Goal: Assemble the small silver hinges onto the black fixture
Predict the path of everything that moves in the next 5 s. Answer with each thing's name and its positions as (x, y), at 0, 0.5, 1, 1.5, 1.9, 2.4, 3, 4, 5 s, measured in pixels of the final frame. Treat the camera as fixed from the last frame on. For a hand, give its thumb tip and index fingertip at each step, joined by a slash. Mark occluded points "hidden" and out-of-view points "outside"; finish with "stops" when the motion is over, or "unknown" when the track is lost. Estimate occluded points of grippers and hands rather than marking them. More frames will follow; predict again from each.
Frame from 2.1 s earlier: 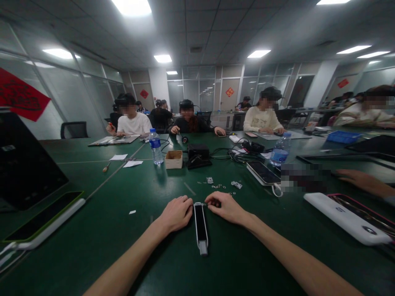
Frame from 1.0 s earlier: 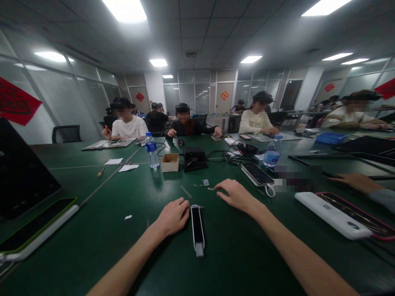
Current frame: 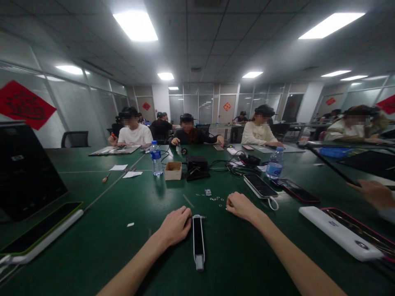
right hand: (228, 207)/(229, 208) (226, 204)/(229, 207) (225, 205)/(229, 208) (227, 206)/(228, 206) (227, 208)/(228, 212) (228, 208)/(226, 210) (223, 211)/(225, 213) (206, 214)/(207, 213) (209, 218)/(208, 218)

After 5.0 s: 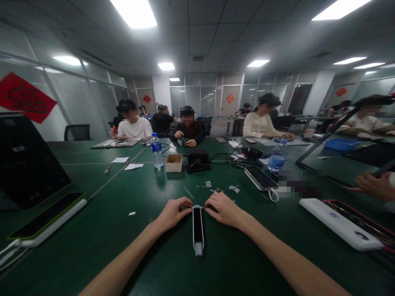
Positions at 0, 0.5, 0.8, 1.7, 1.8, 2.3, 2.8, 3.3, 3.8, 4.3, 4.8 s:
right hand: (208, 208)/(207, 208) (232, 195)/(231, 197) (228, 196)/(228, 197) (225, 196)/(223, 196) (224, 196)/(223, 197) (222, 203)/(225, 207) (208, 211)/(208, 210) (205, 211)/(205, 208) (204, 212)/(202, 208) (203, 211)/(202, 208) (221, 196)/(218, 195)

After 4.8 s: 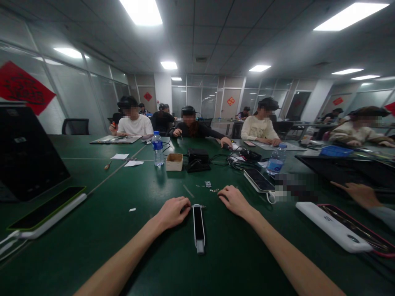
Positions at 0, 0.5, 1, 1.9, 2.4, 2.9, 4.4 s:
right hand: (221, 196)/(218, 196) (220, 197)/(220, 198) (212, 197)/(211, 201) (208, 205)/(207, 206) (206, 209)/(205, 208) stops

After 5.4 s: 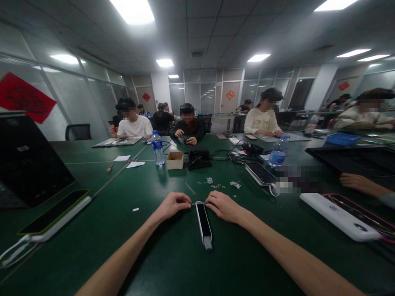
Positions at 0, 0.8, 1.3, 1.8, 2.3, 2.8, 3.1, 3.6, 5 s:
black fixture with silver frame: (204, 224) (215, 221) (217, 223) (218, 224) (218, 223) (214, 222) (211, 222) (206, 221) (200, 221)
left hand: (191, 206)/(192, 206) (195, 212)/(197, 216) (196, 215)/(194, 220) (199, 220)/(196, 222) (197, 218)/(198, 219) (196, 208)/(197, 209) (195, 204)/(195, 204) (196, 199)/(193, 199) (193, 204)/(194, 204)
right hand: (208, 204)/(205, 205) (208, 202)/(204, 204) (208, 204)/(204, 206) (207, 205)/(204, 208) (208, 204)/(205, 207) (208, 202)/(205, 205) (209, 200)/(205, 203) (209, 200)/(205, 203) (224, 186)/(222, 187)

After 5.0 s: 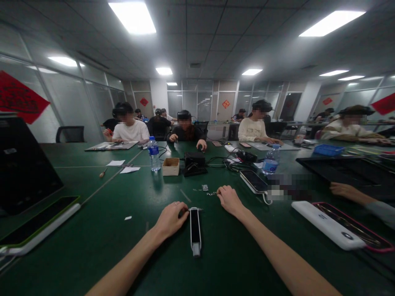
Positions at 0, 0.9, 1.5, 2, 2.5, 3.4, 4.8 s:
right hand: (219, 194)/(218, 195) (215, 194)/(214, 195) (216, 193)/(215, 194) (216, 193)/(214, 193) (216, 201)/(219, 204) (218, 205)/(220, 208) (204, 210)/(201, 210)

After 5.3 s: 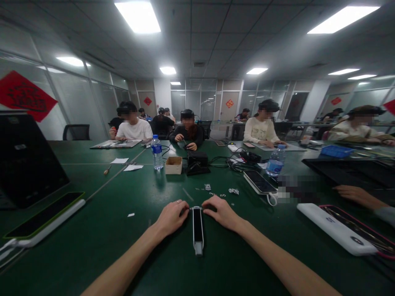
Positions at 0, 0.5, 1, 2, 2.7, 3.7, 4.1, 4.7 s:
black fixture with silver frame: (198, 229) (198, 229) (199, 230) (199, 232) (198, 230) (199, 229) (200, 229) (213, 228)
right hand: (205, 212)/(202, 208) (214, 196)/(212, 194) (216, 195)/(215, 196) (200, 206)/(199, 208) (208, 205)/(206, 206) (205, 209)/(202, 210) stops

